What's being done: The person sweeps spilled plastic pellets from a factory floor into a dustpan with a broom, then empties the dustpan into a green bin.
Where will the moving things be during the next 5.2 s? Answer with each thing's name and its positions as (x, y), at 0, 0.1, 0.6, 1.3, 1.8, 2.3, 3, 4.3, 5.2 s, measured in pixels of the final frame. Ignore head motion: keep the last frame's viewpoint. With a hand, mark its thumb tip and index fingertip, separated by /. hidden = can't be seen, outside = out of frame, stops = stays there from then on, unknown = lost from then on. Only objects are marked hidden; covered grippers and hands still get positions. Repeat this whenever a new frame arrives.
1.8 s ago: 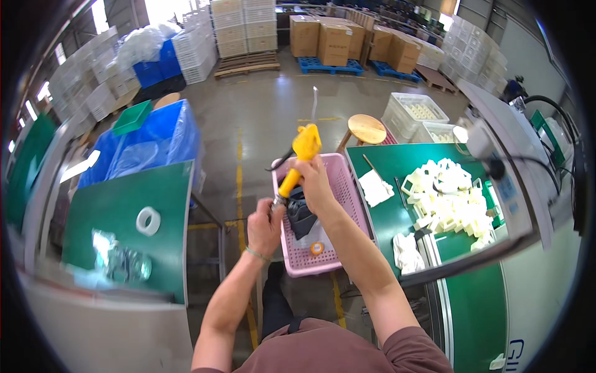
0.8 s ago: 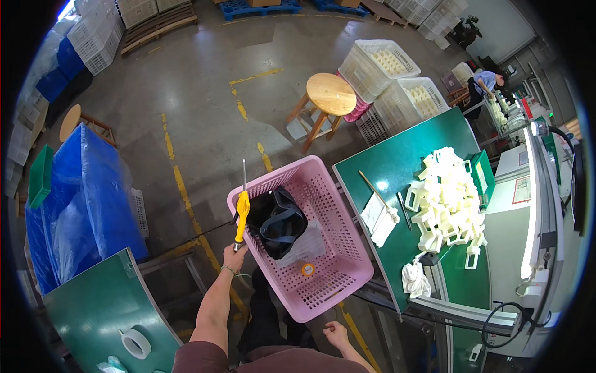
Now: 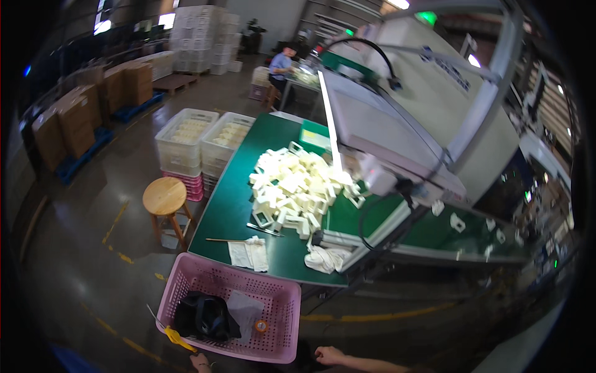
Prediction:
left hand: (198, 354)/(193, 354) (195, 346)/(190, 347) (244, 357)/(235, 350) (326, 311)/(317, 320) (374, 305)/(372, 310) (426, 302)/(424, 301) (450, 295)/(449, 296) (500, 300)/(498, 300) (505, 290)/(504, 290)
right hand: (317, 360)/(317, 354) (317, 362)/(316, 357) (342, 370)/(340, 368) outside outside (419, 370)/(415, 372) (481, 333)/(479, 335) (501, 310)/(499, 311) (512, 302)/(511, 304)

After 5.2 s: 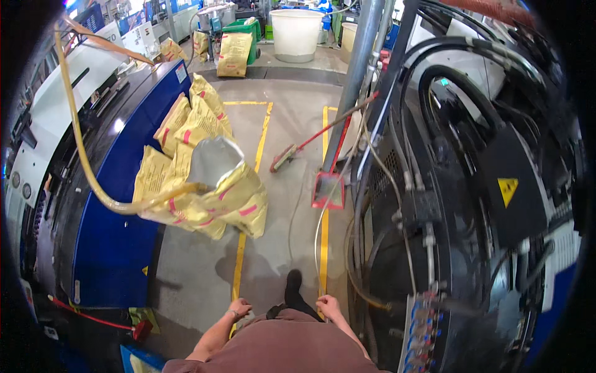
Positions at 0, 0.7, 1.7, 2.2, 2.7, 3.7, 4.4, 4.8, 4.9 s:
red-handled broom with green head: (319, 133) (328, 142) (276, 222) (224, 273) (240, 337) (245, 272) (235, 281) (278, 215) (282, 202)
red long-handled dustpan: (329, 188) (329, 188) (329, 188) (329, 189) (318, 203) (321, 222) (319, 195) (305, 182) (303, 176)
left hand: (249, 306)/(248, 306) (275, 168)/(275, 169) (328, 134)/(337, 128) (325, 131)/(328, 129) (305, 129)/(307, 124) (325, 146)/(328, 143) (315, 116)/(318, 113) (317, 109)/(321, 108) (318, 106)/(322, 105)
right hand: (318, 302)/(320, 299) (340, 123)/(340, 120) (250, 243)/(259, 247) (204, 234)/(203, 235) (238, 314)/(237, 317) (212, 194)/(208, 208) (246, 249)/(237, 259) (266, 158)/(259, 169) (266, 141)/(260, 153)

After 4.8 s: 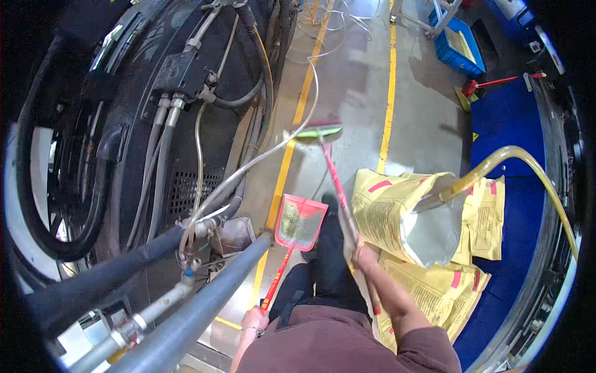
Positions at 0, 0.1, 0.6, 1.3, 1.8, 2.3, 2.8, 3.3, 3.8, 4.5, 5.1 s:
red-handled broom with green head: (339, 191) (332, 209) (338, 279) (319, 313) (290, 355) (286, 358) (257, 352) outside (294, 364) outside outside
red long-handled dustpan: (300, 224) (301, 235) (290, 287) (263, 328) (244, 338) (235, 345) (238, 354) (246, 356) (253, 355) (251, 358) (260, 358)
left hand: (266, 312)/(259, 313) (264, 317)/(256, 317) (255, 357)/(248, 356) (234, 370)/(230, 369) (215, 364)/(210, 361) (209, 369)/(206, 367) outside (212, 372)/(213, 369) (232, 366)/(229, 361) (220, 368)/(218, 363) (230, 367)/(228, 361)
right hand: (355, 251)/(365, 235) (352, 276)/(362, 258) (368, 330)/(372, 315) (337, 360)/(339, 349) outside outside (277, 371)/(273, 363) outside outside outside outside

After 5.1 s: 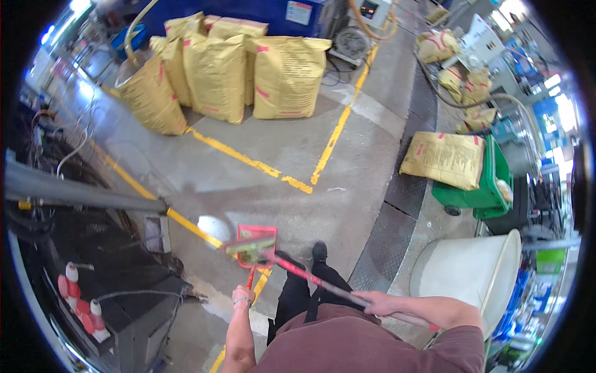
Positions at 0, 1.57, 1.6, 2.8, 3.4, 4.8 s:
red-handled broom with green head: (312, 278) (398, 146) (400, 147) (363, 133) (361, 175) (412, 105)
red long-handled dustpan: (256, 247) (288, 165) (287, 163) (291, 135) (319, 129) (364, 86)
left hand: (249, 291)/(243, 291) (266, 175)/(262, 177) (264, 169)/(260, 171) (255, 90)/(251, 92) (297, 81)/(292, 84) (367, 44)/(363, 46)
right hand: (366, 310)/(352, 291) (422, 194)/(421, 180) (422, 200)/(421, 186) (337, 158)/(348, 154) (337, 228)/(341, 227) (399, 120)/(403, 119)

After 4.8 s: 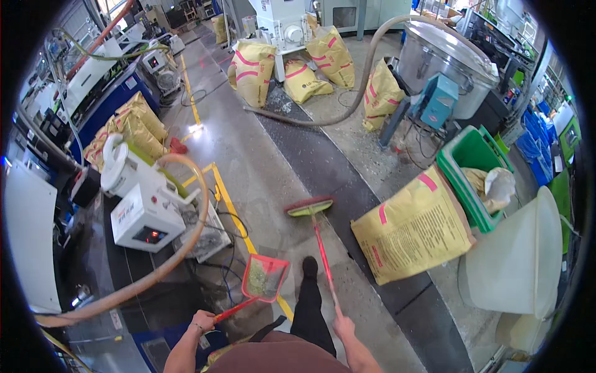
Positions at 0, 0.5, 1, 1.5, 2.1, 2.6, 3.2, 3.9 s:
red-handled broom with green head: (324, 259) (325, 181) (304, 153) (330, 171) (398, 174) (381, 168) (354, 165) (348, 172)
red long-handled dustpan: (264, 279) (262, 216) (257, 193) (256, 186) (256, 179) (259, 174) stops
left hand: (214, 321)/(215, 318) (202, 244)/(204, 243) (205, 189)/(206, 191) (205, 174)/(204, 174) (211, 147)/(209, 146) (241, 127)/(241, 128) (245, 122)/(246, 124) (254, 127)/(256, 129)
right hand: (336, 318)/(337, 305) (338, 233)/(339, 222) (307, 190)/(310, 180) (313, 237)/(328, 227) (377, 198)/(386, 197) (355, 187)/(363, 186) (310, 189)/(318, 192) (293, 192)/(302, 198)

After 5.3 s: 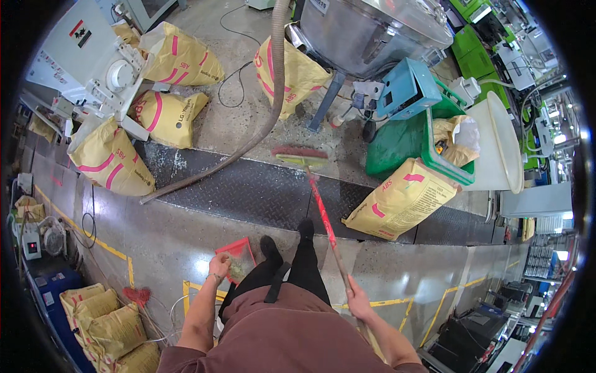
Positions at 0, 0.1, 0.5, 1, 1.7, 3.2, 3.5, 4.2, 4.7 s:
red-handled broom with green head: (325, 219) (322, 212) (298, 161) (341, 218) (334, 243) (203, 230) (182, 227) (196, 221) (185, 218)
grey corrugated suction hose: (273, 121) (273, 121) (273, 121) (273, 121) (273, 121) (273, 121) (273, 121) (273, 121) (208, 174)
left hand: (229, 263)/(228, 259) (229, 263)/(228, 259) (228, 302)/(227, 299) (270, 283)/(267, 280) (248, 303)/(245, 299) (209, 283)/(205, 284) (210, 236)/(209, 237) (171, 207)/(170, 212) (167, 193)/(164, 203)
right hand: (348, 288)/(349, 274) (349, 274)/(350, 260) (320, 206)/(319, 195) (380, 276)/(377, 265) (377, 294)/(374, 280) (273, 238)/(261, 223) (222, 224)/(217, 216) (212, 211)/(214, 206) (203, 212)/(192, 210)

